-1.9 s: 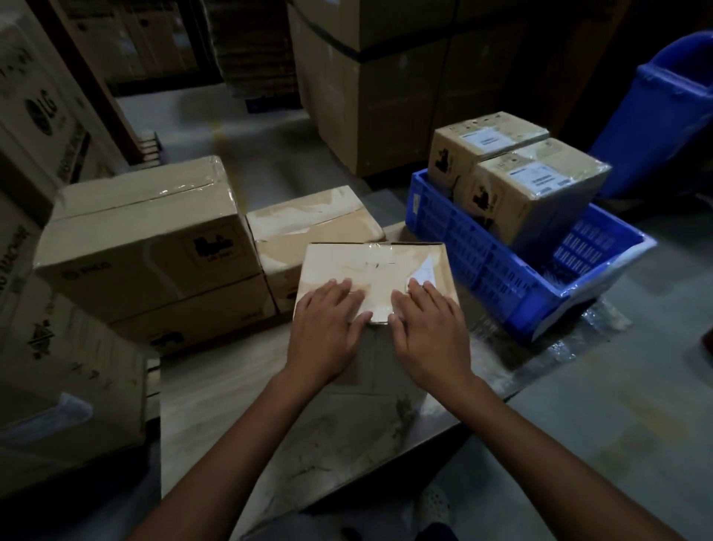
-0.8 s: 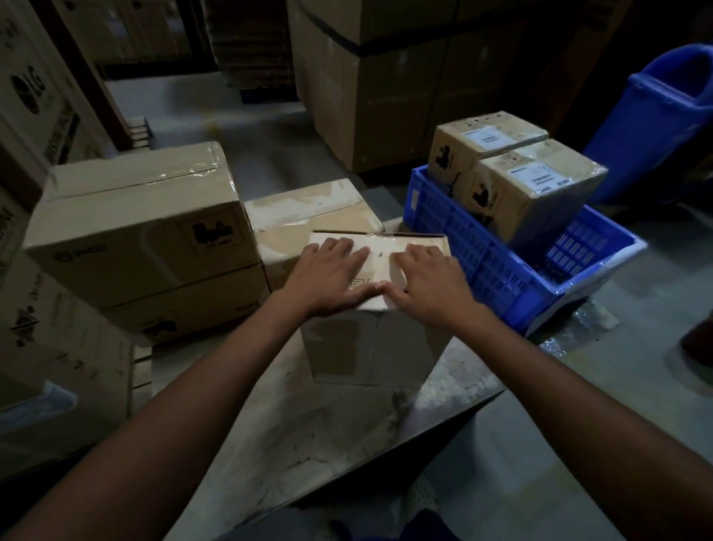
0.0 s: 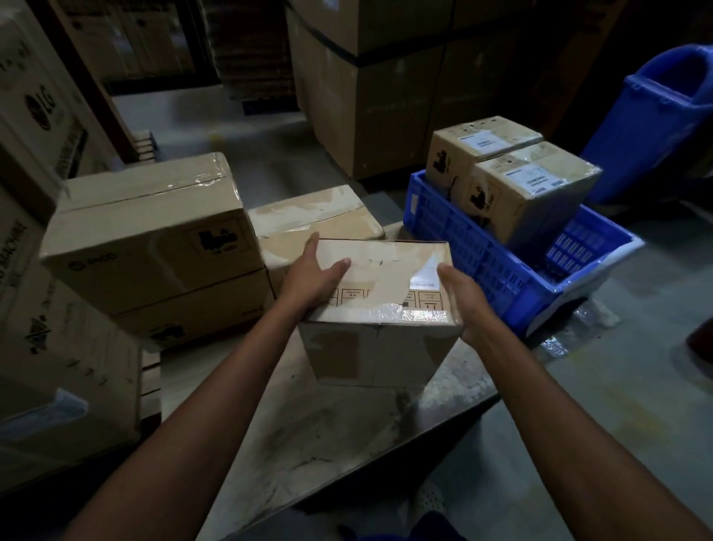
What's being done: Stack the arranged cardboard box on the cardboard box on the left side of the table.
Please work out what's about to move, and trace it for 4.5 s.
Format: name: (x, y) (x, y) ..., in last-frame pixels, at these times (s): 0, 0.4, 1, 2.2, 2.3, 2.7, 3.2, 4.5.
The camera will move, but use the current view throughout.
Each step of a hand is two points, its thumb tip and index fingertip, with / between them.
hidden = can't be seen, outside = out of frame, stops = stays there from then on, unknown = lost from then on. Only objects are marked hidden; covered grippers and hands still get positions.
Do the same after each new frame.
brown PICO cardboard box with torn tape patches: (379, 309) (410, 286) (399, 342) (404, 325) stops
left hand: (348, 258)/(316, 232) (353, 282)/(307, 266) (363, 297)/(362, 275) (399, 333)/(397, 316) (400, 333)/(398, 308) (400, 315)/(399, 303) (402, 298)/(399, 278) (360, 252)/(387, 267)
right hand: (437, 270)/(432, 276) (432, 231)/(427, 215) (425, 290)/(435, 280) (409, 340)/(414, 319) (405, 338)/(411, 315) (410, 327)/(414, 317) (406, 314)/(409, 293) (443, 261)/(429, 279)

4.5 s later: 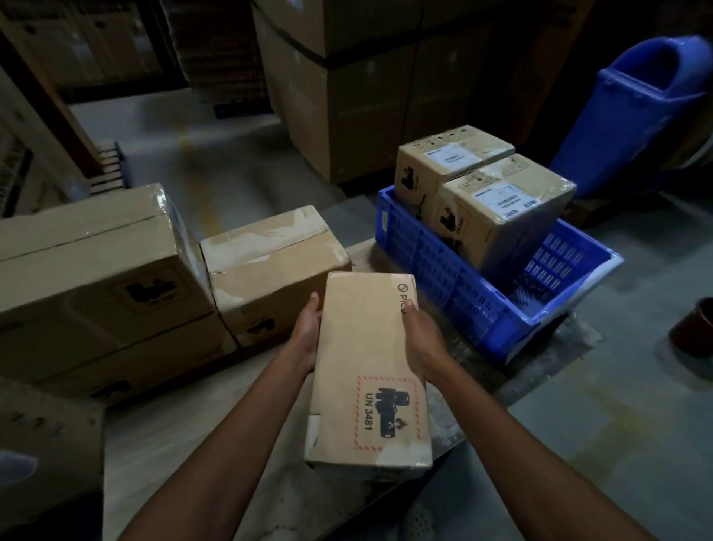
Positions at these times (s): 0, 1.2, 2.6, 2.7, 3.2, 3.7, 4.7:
brown PICO cardboard box with torn tape patches: (369, 374) (384, 360) (385, 368) (384, 366) (384, 364) (385, 363) (385, 357)
left hand: (317, 293)/(348, 307) (341, 317)/(354, 333) (361, 385)/(360, 354) (376, 402)/(375, 368) (381, 374)/(377, 337) (380, 346)/(375, 314) (377, 288)/(368, 264)
right hand: (409, 299)/(395, 318) (431, 321)/(418, 344) (424, 386)/(428, 364) (399, 400)/(405, 372) (398, 375)/(398, 350) (395, 357)/(394, 334) (385, 301)/(395, 277)

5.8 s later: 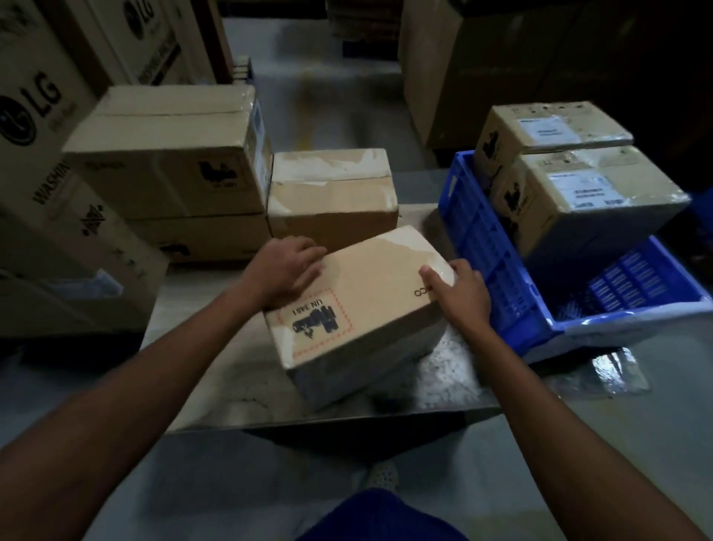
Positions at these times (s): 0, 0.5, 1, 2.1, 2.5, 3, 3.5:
brown PICO cardboard box with torn tape patches: (359, 312) (347, 334) (349, 247) (340, 145) (335, 142) stops
left hand: (321, 264)/(320, 255) (234, 342)/(270, 339) (256, 247)/(227, 195) (285, 107)/(268, 85) (272, 125)/(252, 112) (272, 159)/(247, 121) (269, 163)/(246, 132)
right hand: (427, 267)/(445, 266) (434, 315)/(427, 320) (433, 245)/(462, 206) (388, 113)/(395, 112) (339, 133)/(350, 105) (303, 163)/(294, 118) (303, 167)/(296, 122)

